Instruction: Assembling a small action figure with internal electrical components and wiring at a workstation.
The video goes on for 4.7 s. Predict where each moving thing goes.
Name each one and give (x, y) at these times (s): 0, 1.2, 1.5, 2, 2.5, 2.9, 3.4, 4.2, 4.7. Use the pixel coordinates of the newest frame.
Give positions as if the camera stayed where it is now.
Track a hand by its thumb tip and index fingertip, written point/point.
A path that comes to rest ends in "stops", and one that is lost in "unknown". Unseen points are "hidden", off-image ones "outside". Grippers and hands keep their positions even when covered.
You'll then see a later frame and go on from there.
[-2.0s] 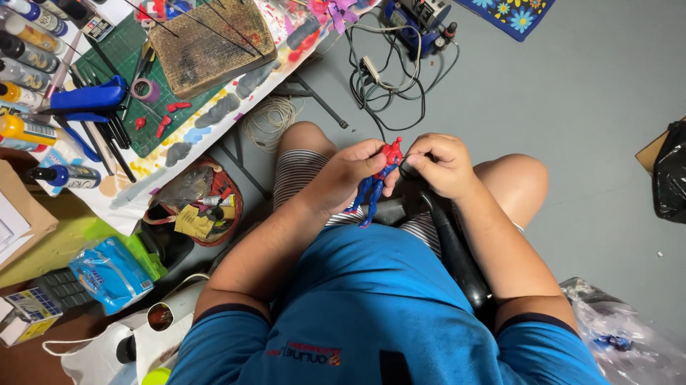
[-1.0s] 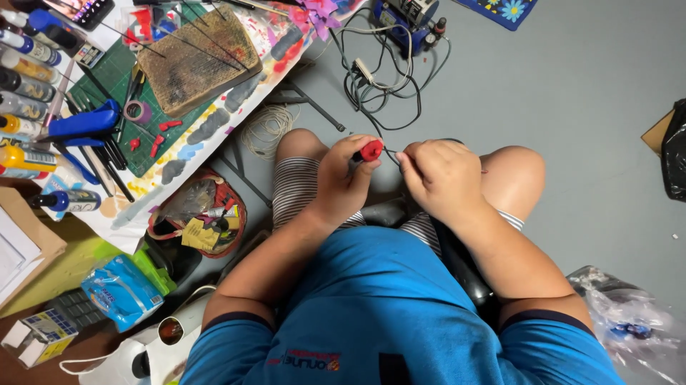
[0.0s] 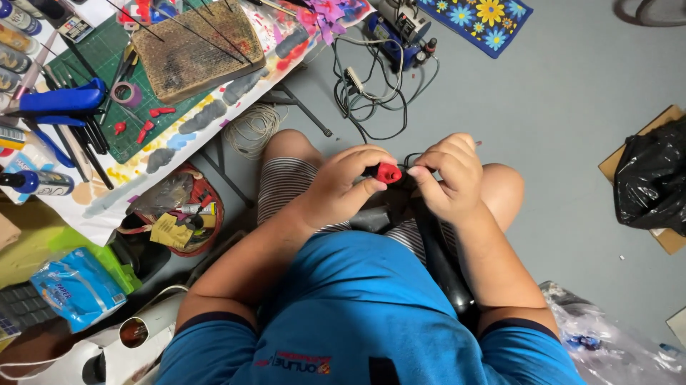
red and blue action figure: (385, 172) (374, 170) (373, 169) (377, 159) (376, 151) (374, 153) (379, 184) (378, 178) (374, 154)
thin black metal rod tool: (406, 170) (400, 160) (399, 158) (399, 156) (396, 153) (395, 153) hidden hidden (393, 156)
left hand: (386, 178)/(391, 159) (379, 166)/(384, 145) (377, 164)/(383, 144) (380, 161)/(380, 139) (385, 157)/(375, 139) (383, 156)/(375, 137) (382, 178)/(390, 167) (382, 177)/(388, 165) (381, 162)/(376, 140)

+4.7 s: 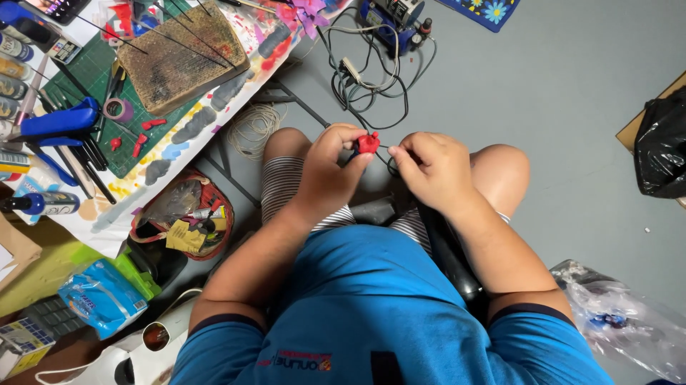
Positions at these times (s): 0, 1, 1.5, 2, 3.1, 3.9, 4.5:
red and blue action figure: (364, 147) (362, 146) (369, 181) (367, 168) (371, 168) (370, 163) (370, 161)
thin black metal rod tool: (386, 147) (385, 146) (392, 149) (399, 152) (401, 151) (403, 146) (394, 147)
left hand: (373, 154)/(366, 132) (370, 149)/(362, 133) (374, 175)/(378, 167) (376, 162)/(376, 148) (377, 155)/(381, 146) (366, 148)/(381, 138) (369, 150)/(379, 137)
right hand: (394, 148)/(404, 155) (393, 147)/(401, 154) (390, 165)/(400, 170) (394, 159)/(398, 141) (399, 153)/(400, 135) (411, 144)/(408, 147) (401, 145)/(405, 148)

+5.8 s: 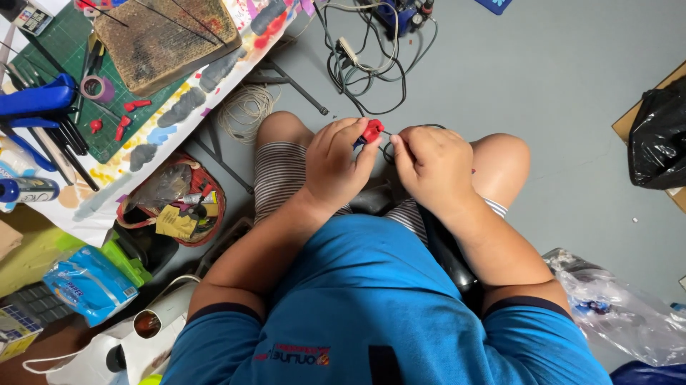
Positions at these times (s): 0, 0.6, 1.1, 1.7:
red and blue action figure: (369, 133) (375, 166) (371, 143) (365, 134)
thin black metal rod tool: (388, 134) (397, 157) (393, 138) (386, 134)
left hand: (376, 138)/(364, 122) (379, 169)/(389, 153) (379, 155)/(371, 132) (374, 140)/(359, 124)
right hand: (396, 137)/(400, 142) (401, 148)/(407, 156) (398, 135)/(403, 143) (396, 136)/(404, 147)

